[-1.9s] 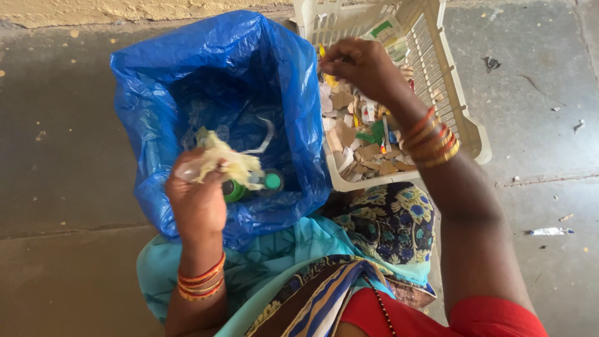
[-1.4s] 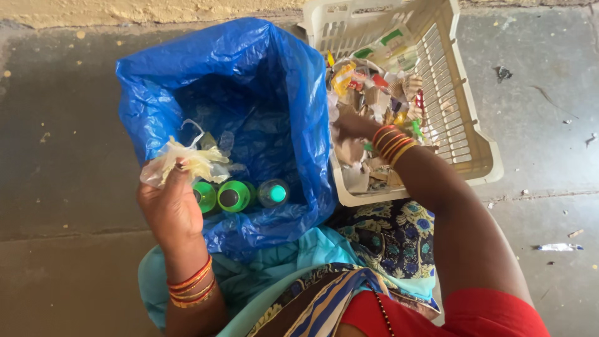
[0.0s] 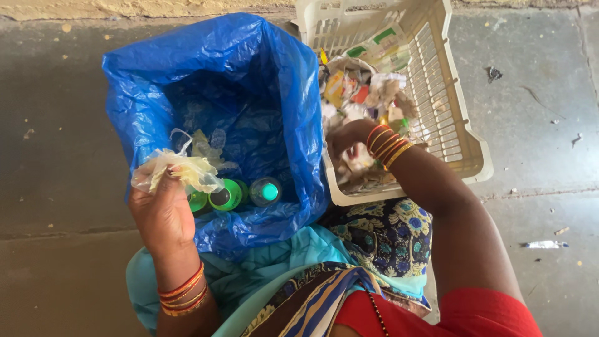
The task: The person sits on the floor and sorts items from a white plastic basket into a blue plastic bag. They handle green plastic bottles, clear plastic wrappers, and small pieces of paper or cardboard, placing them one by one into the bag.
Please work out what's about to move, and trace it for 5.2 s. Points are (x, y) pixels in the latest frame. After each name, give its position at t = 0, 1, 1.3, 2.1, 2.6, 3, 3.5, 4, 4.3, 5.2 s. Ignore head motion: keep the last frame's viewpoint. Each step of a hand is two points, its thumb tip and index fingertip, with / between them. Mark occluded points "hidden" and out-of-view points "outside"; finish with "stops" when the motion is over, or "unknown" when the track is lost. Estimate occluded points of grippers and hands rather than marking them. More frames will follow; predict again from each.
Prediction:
crumpled yellowish plastic wrappers: (180, 170) (182, 174) (171, 175) (152, 201) (165, 240) (239, 239) (93, 210) (195, 141) (206, 156) (208, 157)
clear plastic wrapper: hidden hidden (334, 84) (334, 93) (374, 62) (271, 121) (51, 171) (204, 141) (212, 154) (213, 153)
left hand: (172, 170)/(162, 160) (174, 173)/(166, 164) (173, 174)/(158, 157) (170, 179)/(164, 165) (201, 190)/(193, 172) (266, 192)/(263, 175) (166, 135)/(156, 119) (211, 126)/(204, 110) (208, 147)/(201, 132) (200, 156)/(202, 153)
right hand: (338, 160)/(330, 148) (339, 145)/(333, 136) (348, 91)/(349, 92) (348, 96)/(346, 95) (374, 69)/(377, 61) (301, 135)/(301, 117) (310, 141)/(301, 127) (435, 99)/(432, 98) (438, 101)/(434, 98) (435, 105)/(431, 104)

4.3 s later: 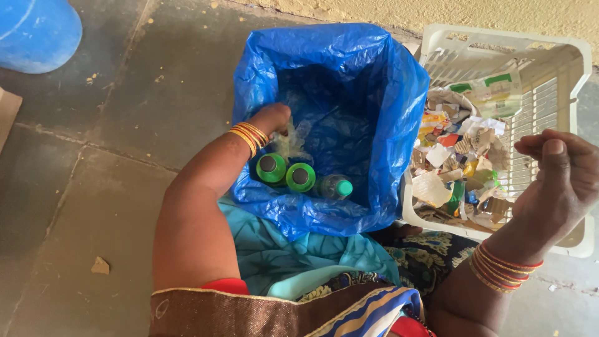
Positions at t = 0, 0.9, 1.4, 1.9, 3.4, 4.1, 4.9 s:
clear plastic wrapper: (296, 140) (294, 141) (280, 132) stops
brown cardboard scraps: hidden hidden hidden hidden (445, 129) (408, 164) (346, 176)
left hand: (285, 137)/(283, 121) (274, 143)/(275, 141) (260, 112)/(262, 101) (250, 156)/(254, 151) (303, 171)/(307, 162) (414, 178)/(408, 137) (343, 172)/(349, 162)
right hand: (553, 148)/(549, 145) (551, 151)/(545, 149) outside (436, 128)/(431, 126) (450, 132)/(449, 127) (414, 159)/(411, 151) (410, 150)/(407, 140)

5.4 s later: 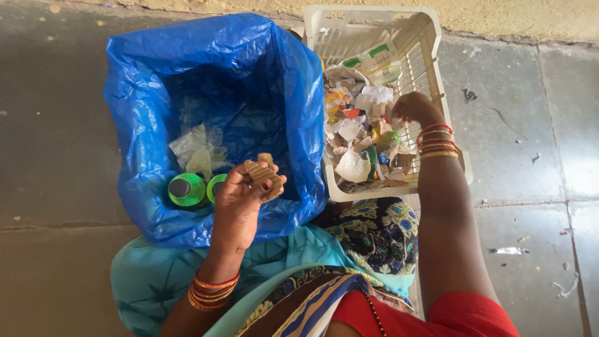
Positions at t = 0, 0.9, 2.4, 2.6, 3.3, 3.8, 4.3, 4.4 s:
brown cardboard scraps: (265, 178) (286, 179) (324, 191) (324, 198) (324, 199) (327, 200) (276, 88) (231, 85)
left hand: (268, 184)/(264, 170) (279, 187)/(289, 169) (313, 197)/(324, 189) (315, 199)/(327, 191) (320, 205)/(327, 188) (315, 201)/(317, 195) (291, 207)/(287, 197) (289, 211)/(288, 207)
right hand: (391, 113)/(391, 114) (415, 115)/(410, 107) (370, 187)/(378, 185) (331, 215)/(332, 210) (354, 187)/(361, 174) (333, 206)/(335, 187) (289, 94)/(285, 85) (251, 90)/(240, 87)

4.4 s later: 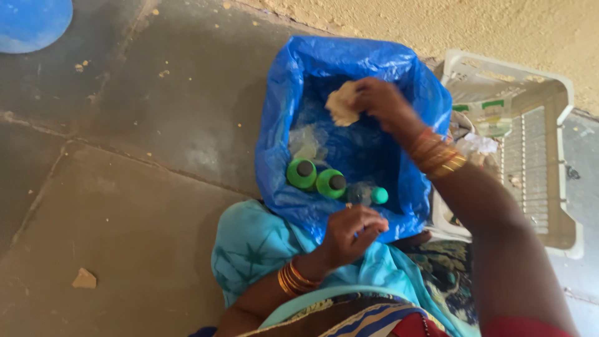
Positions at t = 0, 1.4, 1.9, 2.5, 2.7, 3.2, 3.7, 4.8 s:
brown cardboard scraps: (343, 104) (303, 107) stops
corrugated cardboard and white paper scraps: hidden hidden hidden (445, 159) (462, 162) (452, 199) (410, 193) (419, 190)
left hand: (383, 228)/(383, 224) (381, 236)/(380, 231) (391, 240)/(390, 235) (401, 244)/(402, 239) (408, 238)/(413, 230) (441, 205)/(436, 168) (410, 196)/(415, 179) (407, 202)/(417, 194)
right hand: (361, 113)/(352, 108) (494, 155)/(491, 152) (433, 192)/(426, 184) (455, 167)/(455, 165) (458, 180)/(460, 182) (461, 206)/(460, 195) (499, 178)/(504, 168) (455, 165)/(457, 164)

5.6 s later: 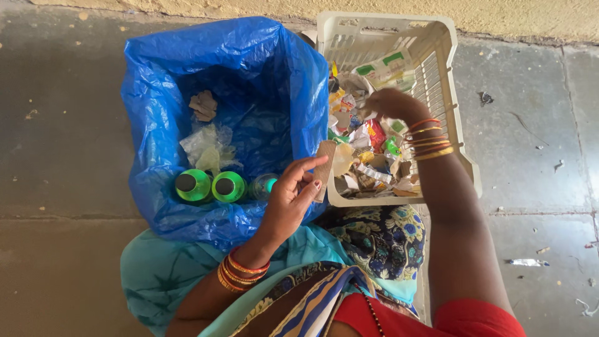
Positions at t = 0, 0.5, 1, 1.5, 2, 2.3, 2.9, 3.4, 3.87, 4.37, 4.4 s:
corrugated cardboard and white paper scraps: (323, 169) (336, 171) (330, 169) (333, 163) (288, 144) (285, 131) (276, 140) (197, 135) (196, 137) (198, 142) (198, 141)
left hand: (320, 185)/(326, 161) (336, 191)/(334, 168) (322, 177)/(316, 162) (321, 176)/(326, 165) (289, 155)/(285, 130) (285, 135)/(282, 116) (273, 142)/(268, 123) (192, 143)/(186, 131) (189, 147)/(185, 130) stops
right hand: (371, 115)/(363, 114) (354, 169)/(352, 156) (380, 114)/(376, 113) (356, 147)/(353, 135) (389, 97)/(384, 91) (381, 90)/(381, 84) (317, 125)/(311, 119) (359, 105)/(358, 104) (366, 100)/(365, 98) (360, 107)/(361, 105) (357, 110)/(358, 108)

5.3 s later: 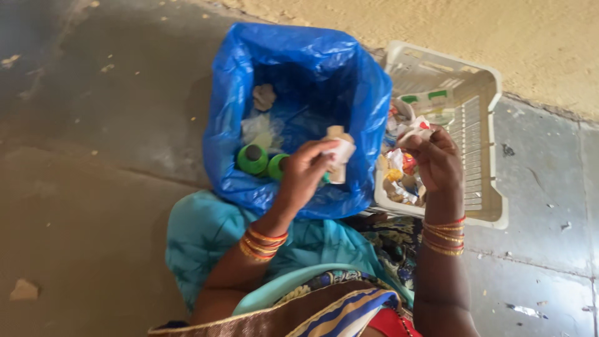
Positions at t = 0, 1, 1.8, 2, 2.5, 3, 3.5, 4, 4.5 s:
corrugated cardboard and white paper scraps: (338, 153) (347, 169) (279, 97) (271, 98) (272, 105) (268, 101) stops
left hand: (330, 157)/(335, 144) (346, 174)/(337, 133) (220, 132)/(195, 116) (228, 139)/(214, 125) (236, 145)/(232, 139) (237, 144)/(231, 137) (217, 129)/(215, 123) (280, 133)/(283, 128) (334, 168)/(340, 160)
right hand: (420, 140)/(419, 132) (360, 164)/(361, 145) (289, 101)/(292, 98) (280, 103)/(282, 98) (277, 101)/(277, 99) (287, 104)/(296, 104) (430, 118)/(428, 119) (371, 157)/(375, 157) (385, 149)/(384, 148)

